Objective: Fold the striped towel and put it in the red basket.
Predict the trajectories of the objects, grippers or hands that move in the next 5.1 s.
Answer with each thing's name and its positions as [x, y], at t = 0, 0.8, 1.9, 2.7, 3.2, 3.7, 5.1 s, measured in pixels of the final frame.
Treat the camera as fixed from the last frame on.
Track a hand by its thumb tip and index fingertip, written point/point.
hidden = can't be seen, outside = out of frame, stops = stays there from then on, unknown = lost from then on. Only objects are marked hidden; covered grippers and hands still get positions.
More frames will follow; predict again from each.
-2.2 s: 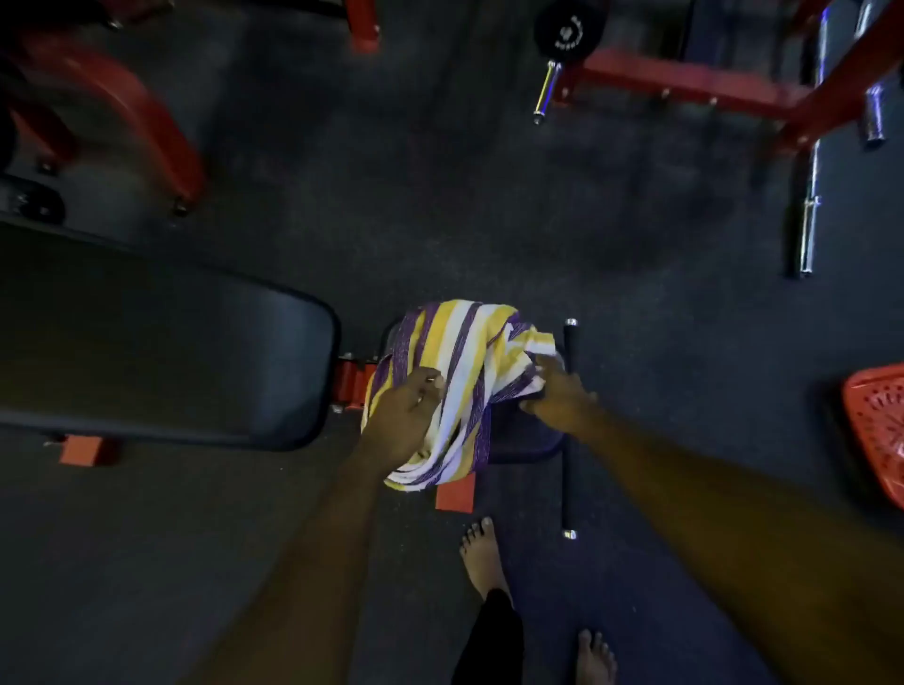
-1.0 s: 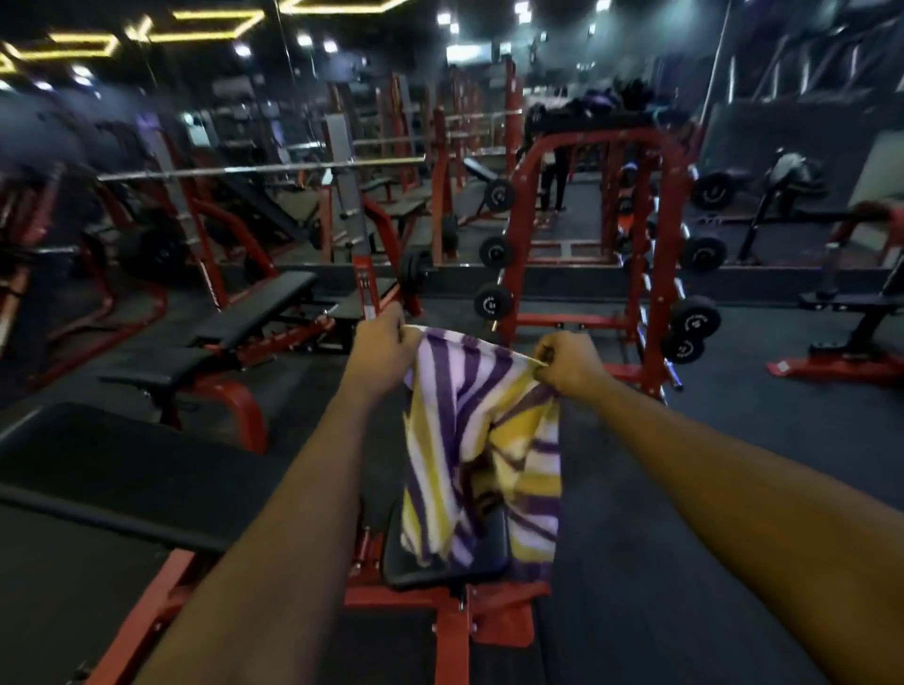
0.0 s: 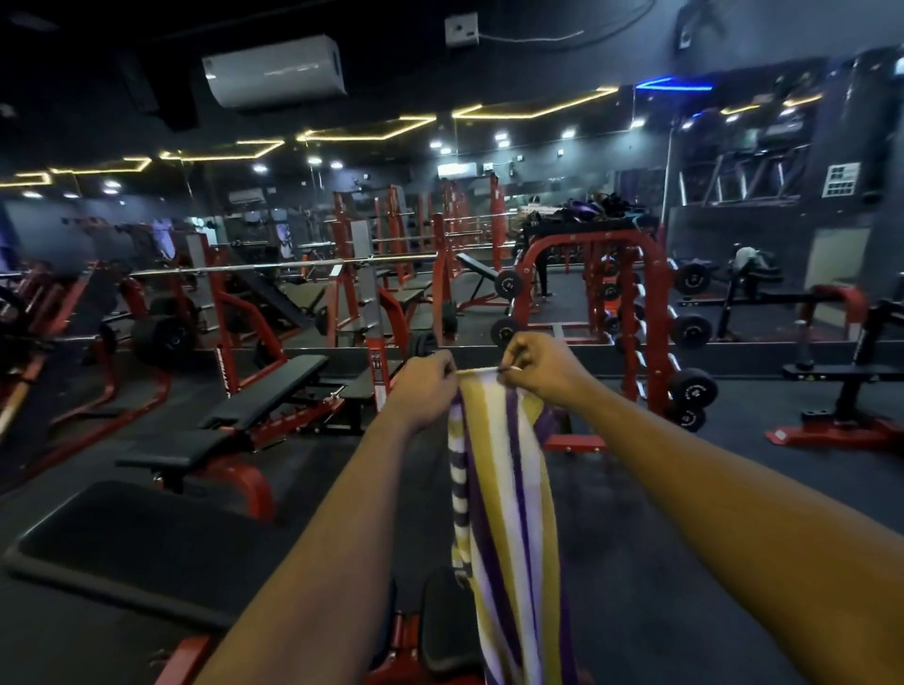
purple, yellow and white striped towel: [506, 523] [478, 497] [492, 502] [459, 496] [471, 484] [499, 503] [476, 460]
left hand: [452, 373]/[455, 381] [463, 308]/[464, 314] [478, 334]/[473, 332] [459, 342]/[459, 338] [410, 296]/[420, 291] [474, 354]/[468, 353] [385, 333]/[386, 320]
right hand: [498, 378]/[507, 368] [475, 388]/[472, 379] [489, 338]/[494, 333] [480, 340]/[480, 345] [502, 422]/[513, 428] [481, 329]/[484, 337] [552, 370]/[557, 371]

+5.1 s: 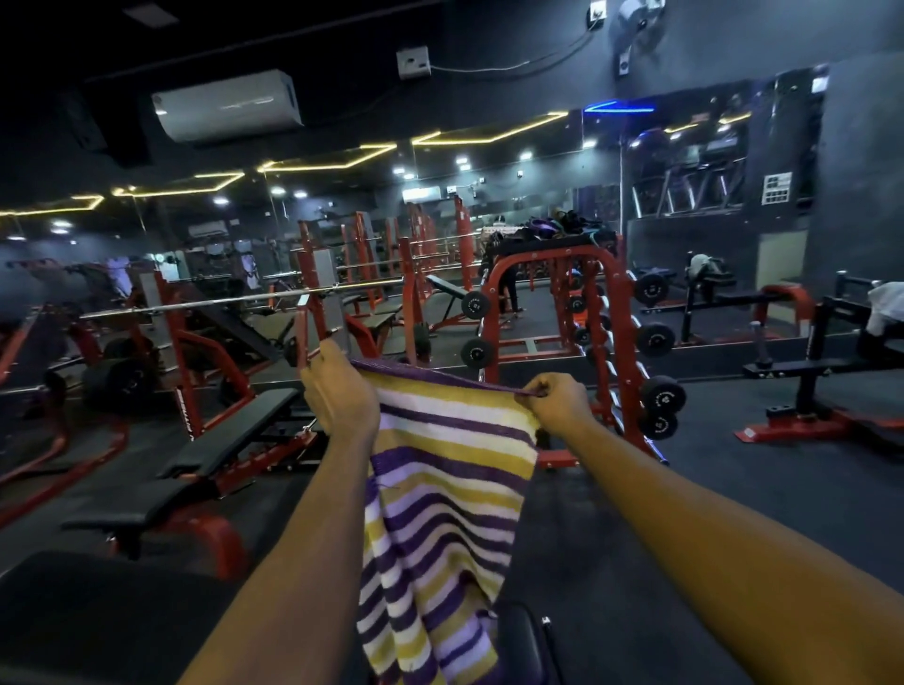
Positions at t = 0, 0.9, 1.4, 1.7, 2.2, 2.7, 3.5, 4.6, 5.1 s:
purple, yellow and white striped towel: [441, 501] [516, 557] [482, 555] [435, 530] [396, 503] [377, 484] [358, 467] [404, 535] [401, 479]
left hand: [335, 373]/[337, 359] [430, 368]/[432, 376] [444, 368]/[440, 372] [392, 333]/[395, 320] [306, 286]/[301, 261] [314, 249]/[314, 239] [284, 237]/[286, 229] [179, 397]/[149, 370] [136, 356]/[103, 349]
right hand: [515, 398]/[520, 399] [435, 395]/[445, 399] [446, 411]/[458, 408] [453, 464]/[471, 462] [504, 528]/[504, 539] [434, 599]/[422, 565] [400, 567]/[423, 540] [566, 426]/[576, 413] [598, 347]/[594, 355]

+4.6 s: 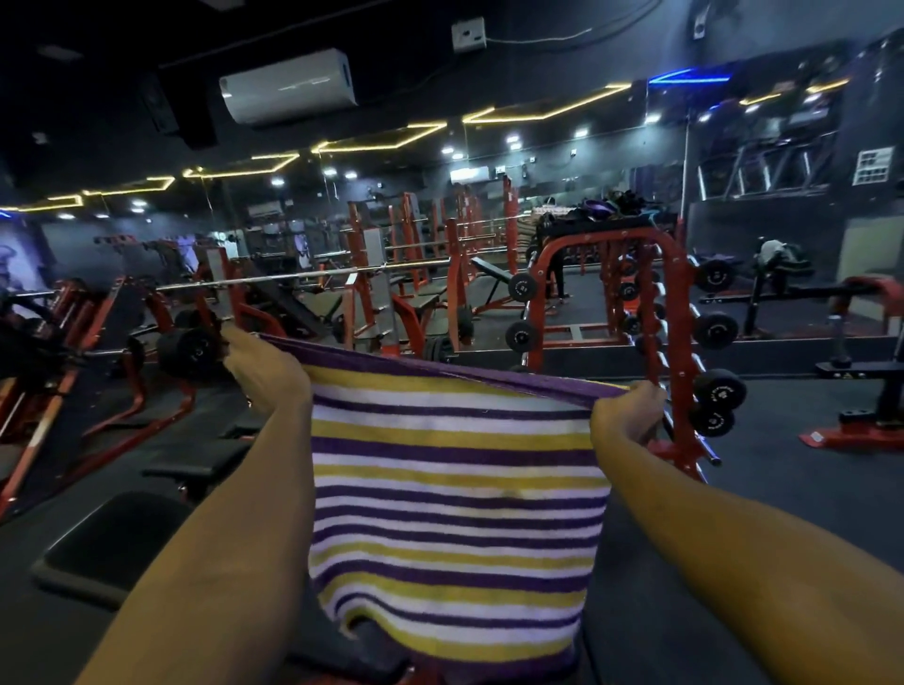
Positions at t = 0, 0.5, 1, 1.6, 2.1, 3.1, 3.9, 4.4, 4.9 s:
purple, yellow and white striped towel: [452, 501] [452, 448] [477, 572] [474, 561] [487, 521] [476, 439] [493, 596] [486, 592] [487, 626]
left hand: [251, 357]/[226, 332] [217, 317]/[190, 310] [292, 413]/[264, 401] [443, 382]/[442, 373] [464, 448]/[460, 385] [406, 374]/[416, 365] [447, 614]/[451, 616] [443, 572]/[444, 573] [454, 598]/[430, 615]
right hand: [619, 408]/[629, 396] [659, 329]/[654, 337] [564, 410]/[575, 421] [454, 409]/[457, 391] [482, 379]/[469, 363] [527, 367]/[524, 362] [569, 599]/[567, 602] [527, 555]/[526, 562] [508, 583]/[535, 581]

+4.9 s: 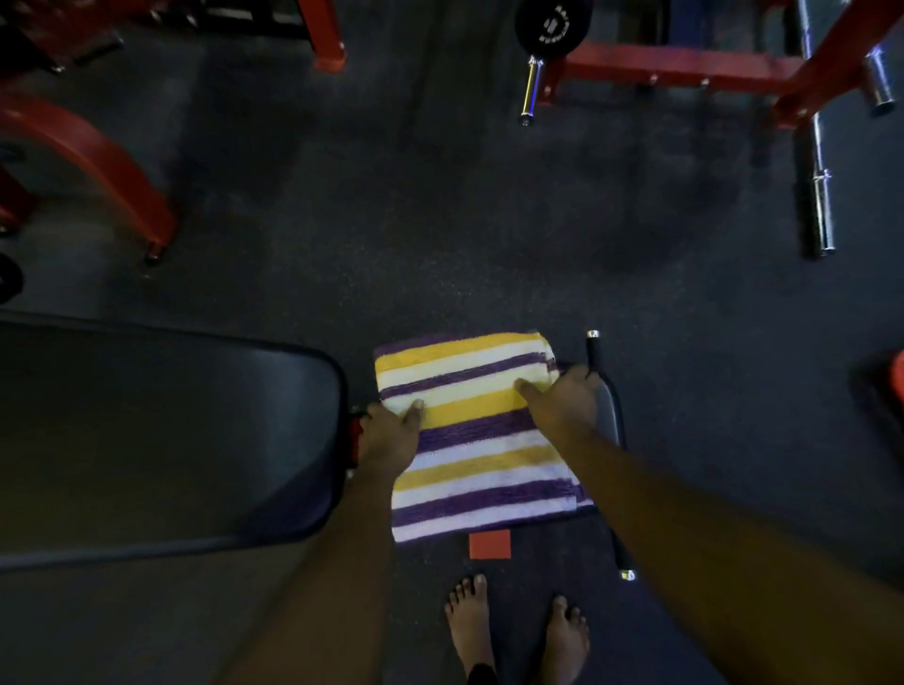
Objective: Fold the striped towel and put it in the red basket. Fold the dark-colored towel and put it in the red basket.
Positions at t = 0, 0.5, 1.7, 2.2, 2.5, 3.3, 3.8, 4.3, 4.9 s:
purple, yellow and white striped towel: [475, 434] [581, 361] outside outside outside hidden hidden hidden hidden
left hand: [417, 401]/[378, 412] [509, 294]/[479, 254] outside outside outside unknown
right hand: [520, 384]/[567, 373] [689, 325]/[701, 297] outside outside outside unknown

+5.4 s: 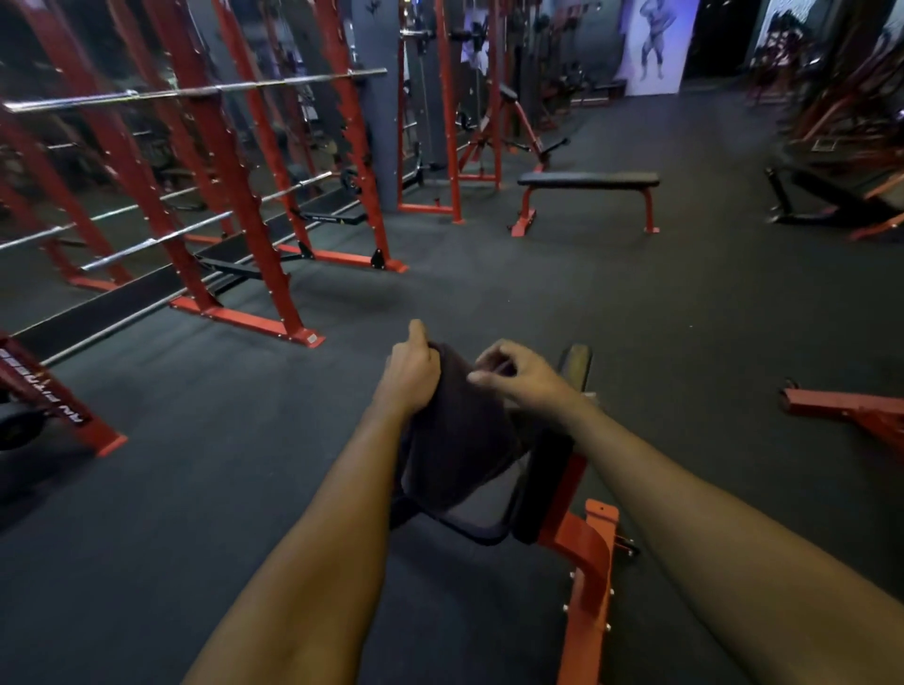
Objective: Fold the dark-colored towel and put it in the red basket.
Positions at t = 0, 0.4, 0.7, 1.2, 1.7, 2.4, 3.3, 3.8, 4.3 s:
dark brown towel: [459, 431] [382, 447] [379, 440] [370, 481] [473, 431] [455, 433] [428, 463] [432, 458] [432, 436]
left hand: [424, 351]/[423, 350] [394, 401]/[367, 383] [360, 391]/[360, 392] [361, 459]/[336, 437] [434, 418]/[446, 394] [357, 402]/[344, 414] [292, 330]/[293, 340] [385, 346]/[402, 356] [376, 425]/[392, 396]
right hand: [469, 379]/[481, 367] [443, 404]/[441, 400] [455, 366]/[467, 371] [481, 368]/[489, 366] [467, 340]/[437, 335] [564, 296]/[553, 292] [478, 309]/[486, 318] [406, 365]/[408, 341] [436, 328]/[423, 319]

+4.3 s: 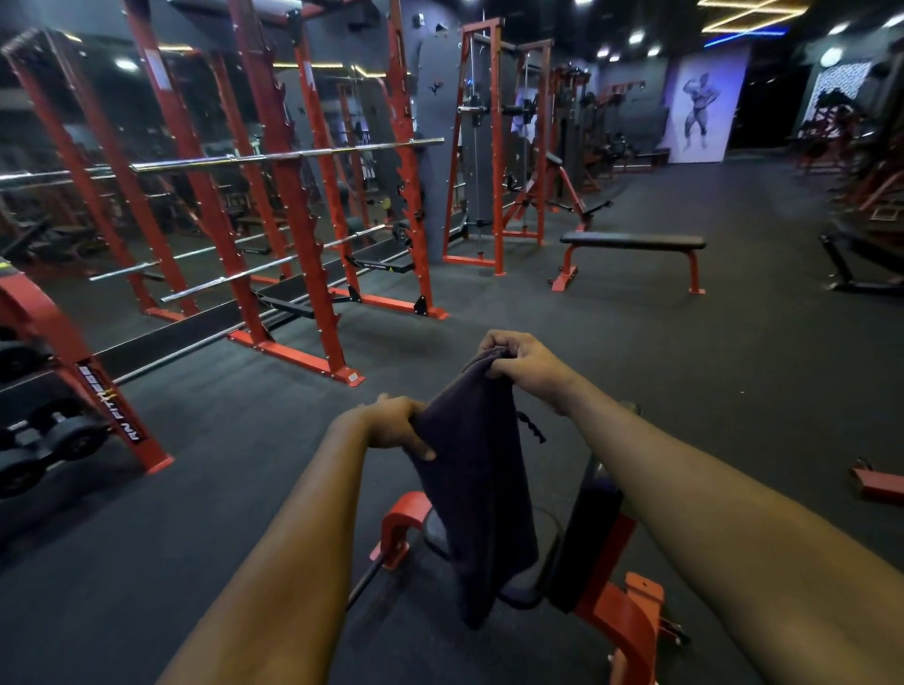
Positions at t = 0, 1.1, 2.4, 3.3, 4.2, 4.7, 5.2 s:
dark brown towel: [480, 480] [477, 429] [486, 483] [620, 587] hidden hidden hidden
left hand: [429, 463]/[445, 436] [434, 433]/[432, 423] [472, 459]/[469, 452] [619, 503]/[621, 460] unknown
right hand: [493, 374]/[483, 364] [510, 432]/[509, 447] [510, 481]/[521, 482] [704, 647]/[725, 630] unknown

